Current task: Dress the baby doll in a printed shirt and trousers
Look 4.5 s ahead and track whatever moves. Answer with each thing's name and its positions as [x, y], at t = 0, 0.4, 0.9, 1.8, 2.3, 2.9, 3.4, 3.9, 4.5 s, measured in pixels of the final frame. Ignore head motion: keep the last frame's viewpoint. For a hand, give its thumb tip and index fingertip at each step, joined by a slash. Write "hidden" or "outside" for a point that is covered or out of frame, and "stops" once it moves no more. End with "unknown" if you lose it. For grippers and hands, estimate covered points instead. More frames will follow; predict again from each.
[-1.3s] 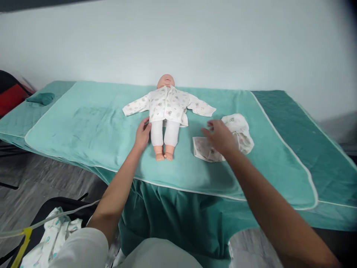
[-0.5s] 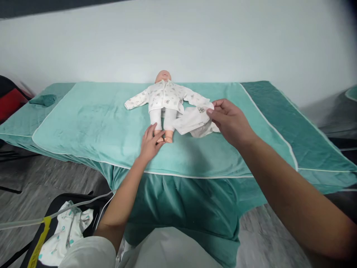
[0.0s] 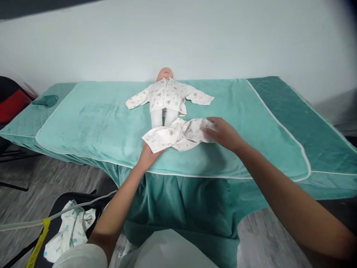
white printed baby trousers: [180, 134] [178, 135] [173, 120] [157, 120] [158, 117] [157, 120] [157, 122] [159, 120] [164, 145]
left hand: [168, 147]/[165, 134] [146, 129]/[139, 122] [172, 119]/[171, 116] [151, 105]/[146, 98] [166, 126]/[165, 105] [159, 106]/[157, 102] [154, 99]/[158, 97] [154, 94]/[158, 95] [169, 134]/[165, 136]
right hand: [203, 129]/[205, 120] [191, 130]/[189, 127] [195, 103]/[189, 107] [153, 66]/[172, 63] [138, 86]/[151, 87] unknown

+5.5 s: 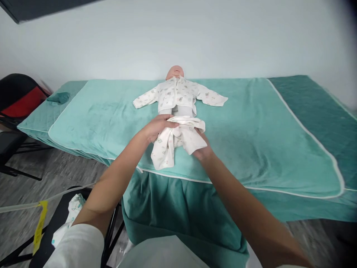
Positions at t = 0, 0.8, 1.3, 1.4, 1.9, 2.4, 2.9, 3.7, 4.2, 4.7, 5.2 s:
white printed baby trousers: [176, 140] [176, 131] [172, 136] [173, 138] [171, 136] [174, 131] [172, 130] [175, 131] [171, 137] [175, 152] [171, 147]
left hand: [182, 127]/[179, 123] [178, 111]/[176, 107] [172, 109]/[167, 113] [170, 111]/[168, 115] [166, 109]/[163, 111] [176, 121]/[171, 113] [168, 111]/[166, 111] [176, 119]/[171, 113] [168, 122]/[165, 121] [170, 143]/[169, 145] [159, 139]/[158, 142]
right hand: [191, 125]/[181, 121] [191, 119]/[194, 118] [166, 118]/[173, 117] [169, 115]/[172, 116] [167, 121]/[168, 117] [168, 108]/[171, 111] [174, 122]/[169, 120] [173, 118]/[168, 118] [170, 124]/[168, 123] [174, 133]/[174, 136] [171, 132]/[175, 132]

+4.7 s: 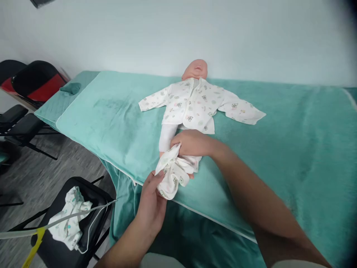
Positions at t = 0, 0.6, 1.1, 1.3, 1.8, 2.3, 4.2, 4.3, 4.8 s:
white printed baby trousers: [175, 170] [172, 162] [172, 157] [169, 156] [172, 146] [174, 144] [174, 145] [174, 145] [176, 148]
white printed baby shirt: [191, 103] [191, 103] [191, 103] [191, 103] [191, 103] [191, 103] [222, 110] [222, 109] [226, 101]
left hand: [165, 169]/[165, 167] [155, 156]/[155, 157] [153, 152]/[154, 145] [155, 145]/[154, 138] [159, 127]/[156, 124] [156, 128]/[153, 135] [142, 113]/[140, 114] [143, 114]/[139, 113] [162, 128]/[161, 126]

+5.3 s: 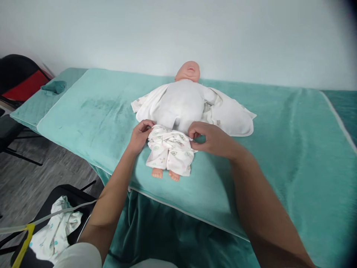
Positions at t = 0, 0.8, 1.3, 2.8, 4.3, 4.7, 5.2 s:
white printed baby trousers: [170, 150] [175, 136] [178, 139] [181, 134] [178, 133] [179, 134] [178, 131]
left hand: [157, 128]/[153, 128] [164, 94]/[158, 97] [166, 106]/[162, 111] [169, 101]/[167, 105] [172, 86]/[162, 92] [172, 87]/[169, 90] [182, 82]/[171, 86]
right hand: [190, 143]/[193, 141] [201, 110]/[204, 112] [198, 113]/[202, 119] [196, 106]/[203, 106] [191, 92]/[199, 93] [191, 87]/[196, 91] [193, 91]/[196, 98]

